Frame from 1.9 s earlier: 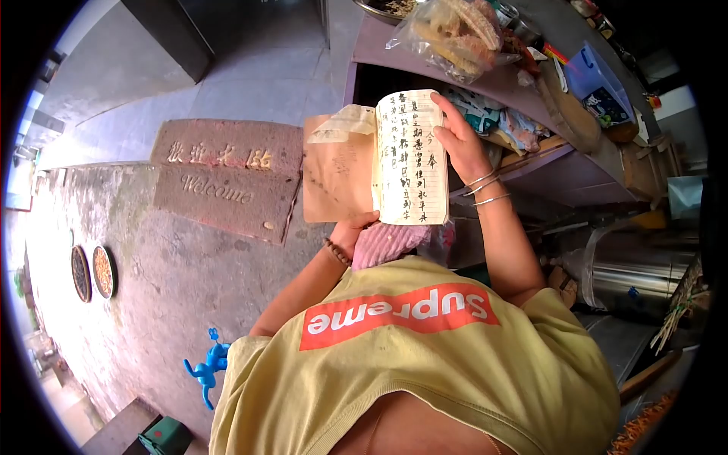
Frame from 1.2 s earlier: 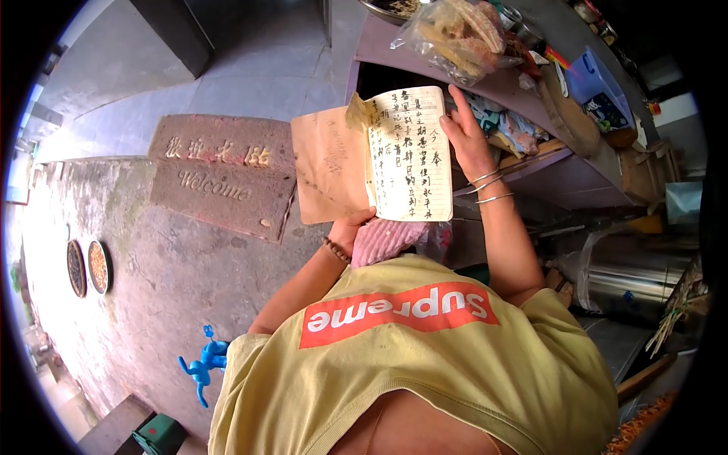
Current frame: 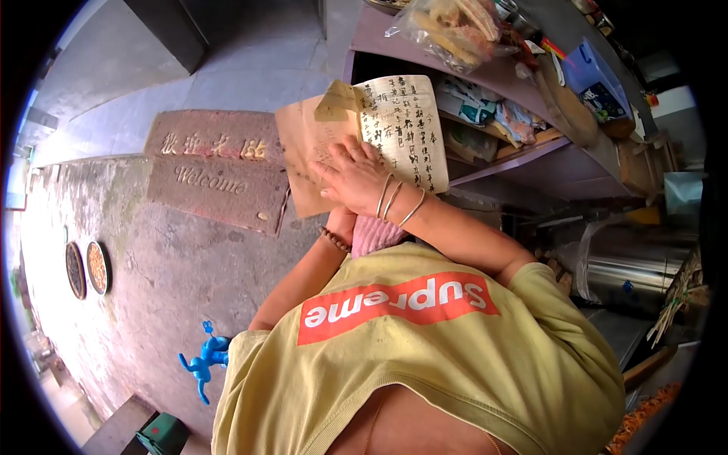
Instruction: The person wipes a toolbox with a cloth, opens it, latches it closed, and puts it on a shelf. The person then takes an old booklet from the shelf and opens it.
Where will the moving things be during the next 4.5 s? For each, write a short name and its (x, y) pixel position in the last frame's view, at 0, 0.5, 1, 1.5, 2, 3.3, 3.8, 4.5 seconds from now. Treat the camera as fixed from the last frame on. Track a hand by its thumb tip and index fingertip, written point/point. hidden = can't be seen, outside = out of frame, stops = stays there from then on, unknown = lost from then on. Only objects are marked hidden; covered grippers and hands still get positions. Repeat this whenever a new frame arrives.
old handwritten booklet: (362, 140) (359, 142) (359, 147) (357, 147) (357, 145) (355, 144) (350, 144) (347, 149)
pink ribbed cloth: (375, 234) (375, 237) (386, 224) (386, 223) (387, 223) hidden (384, 223) (384, 226)
left hand: (363, 187)/(377, 180) (364, 190)/(385, 182) (368, 195)/(387, 191) stops
right hand: (328, 191)/(315, 161) (351, 205)/(339, 186) (389, 101)/(382, 86) (382, 96)/(383, 83) (334, 138)/(331, 114) (318, 186)/(293, 162) outside unknown

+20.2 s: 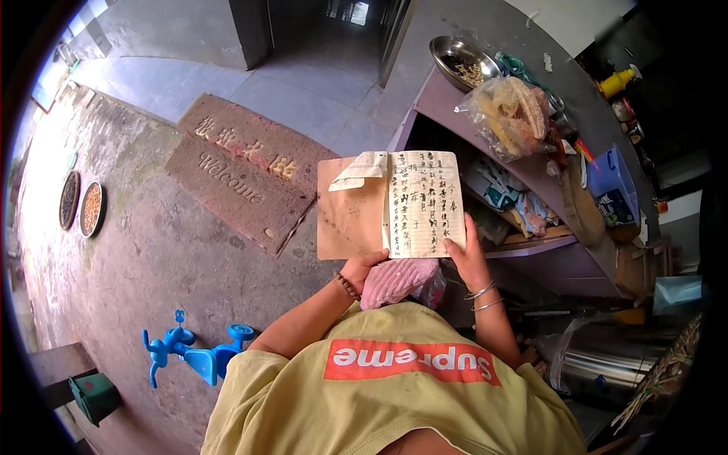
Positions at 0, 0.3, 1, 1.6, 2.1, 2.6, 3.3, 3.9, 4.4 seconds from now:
right hand: (446, 241)/(463, 212) (456, 236)/(462, 214) (463, 235)/(463, 220) (463, 240)/(463, 219) stops

